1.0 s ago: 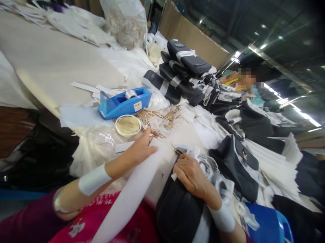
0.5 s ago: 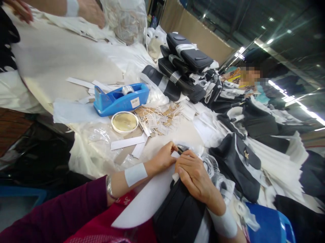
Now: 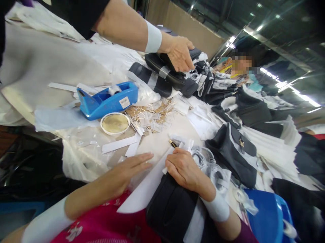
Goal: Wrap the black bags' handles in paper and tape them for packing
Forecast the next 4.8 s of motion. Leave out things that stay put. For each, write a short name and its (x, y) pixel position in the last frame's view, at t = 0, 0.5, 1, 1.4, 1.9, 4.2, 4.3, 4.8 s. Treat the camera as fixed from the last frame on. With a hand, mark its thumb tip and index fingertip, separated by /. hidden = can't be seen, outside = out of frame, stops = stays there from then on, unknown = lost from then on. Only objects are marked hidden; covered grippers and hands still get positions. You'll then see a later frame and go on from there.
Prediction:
white paper strip: (145, 189) (157, 178) (159, 174) (158, 180) hidden hidden hidden hidden
black bag with tape band: (179, 206) (179, 203) (177, 201) (176, 199) (175, 200) (191, 206) (184, 207) (181, 192)
left hand: (137, 173)/(156, 166) (156, 183)/(160, 190) (160, 178)/(155, 187) (161, 186)/(158, 196) unknown
right hand: (167, 162)/(172, 173) (170, 162)/(174, 173) (170, 163)/(174, 171) (167, 165)/(172, 172) (159, 179)/(161, 177) (162, 166)/(162, 167) (170, 153)/(165, 151) (286, 223)/(272, 205)

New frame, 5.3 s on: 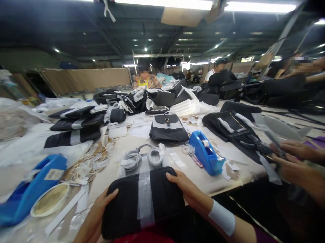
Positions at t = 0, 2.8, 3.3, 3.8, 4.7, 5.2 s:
black bag with tape band: (143, 196) (63, 102) (66, 111) (66, 110) (66, 106) (66, 106)
left hand: (121, 191)/(121, 182) (35, 91)/(45, 96) unknown
right hand: (166, 176)/(163, 174) (83, 94)/(83, 94) (80, 101)/(85, 106) (126, 144)/(127, 148) (139, 157)/(138, 159) (139, 156)/(137, 158)

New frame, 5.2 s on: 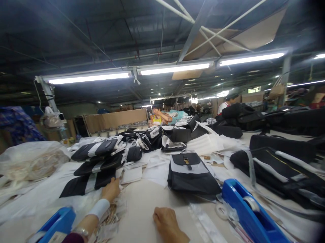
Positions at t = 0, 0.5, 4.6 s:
black flap bag with gold clasp: (192, 173) (192, 173) outside
left hand: (116, 188)/(119, 185) (126, 189)/(128, 184) (106, 241)/(125, 242)
right hand: (157, 216)/(155, 220) (157, 216)/(155, 219) (171, 222)/(167, 211)

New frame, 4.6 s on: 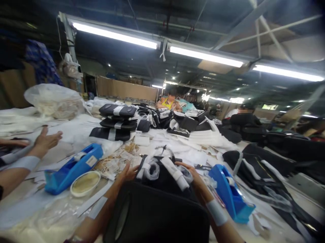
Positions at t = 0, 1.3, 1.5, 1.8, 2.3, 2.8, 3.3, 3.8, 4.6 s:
black flap bag with gold clasp: (160, 202) (161, 183) (159, 182) (157, 185) (158, 183) (156, 184) (162, 194) (165, 198) (164, 199)
left hand: (134, 167)/(143, 173) (162, 161)/(161, 157) (162, 162)/(163, 160) (161, 163)/(163, 160) (161, 162)/(162, 158) (169, 161)/(169, 158) (164, 159)/(164, 159) (164, 156)/(164, 158) (152, 159)/(150, 157)
right hand: (180, 168)/(176, 164) (165, 162)/(164, 163) (165, 163)/(164, 164) (168, 165)/(167, 167) (161, 161)/(162, 164) (164, 161)/(164, 160) (165, 159)/(166, 159) (165, 159)/(165, 157) (181, 161)/(179, 158)

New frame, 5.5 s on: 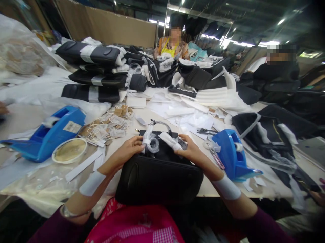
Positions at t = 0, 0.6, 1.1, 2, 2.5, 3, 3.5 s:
black flap bag with gold clasp: (160, 169) (160, 156) (160, 156) (154, 159) (159, 147) (157, 159) (158, 160)
left hand: (147, 147)/(147, 141) (139, 153)/(138, 142) (122, 156)/(124, 148) (135, 180)/(139, 168) unknown
right hand: (176, 153)/(179, 137) (182, 151)/(180, 141) (145, 159)/(143, 149) (144, 155)/(146, 154) (143, 161)/(134, 151) (139, 157)/(131, 156) (137, 155)/(133, 156)

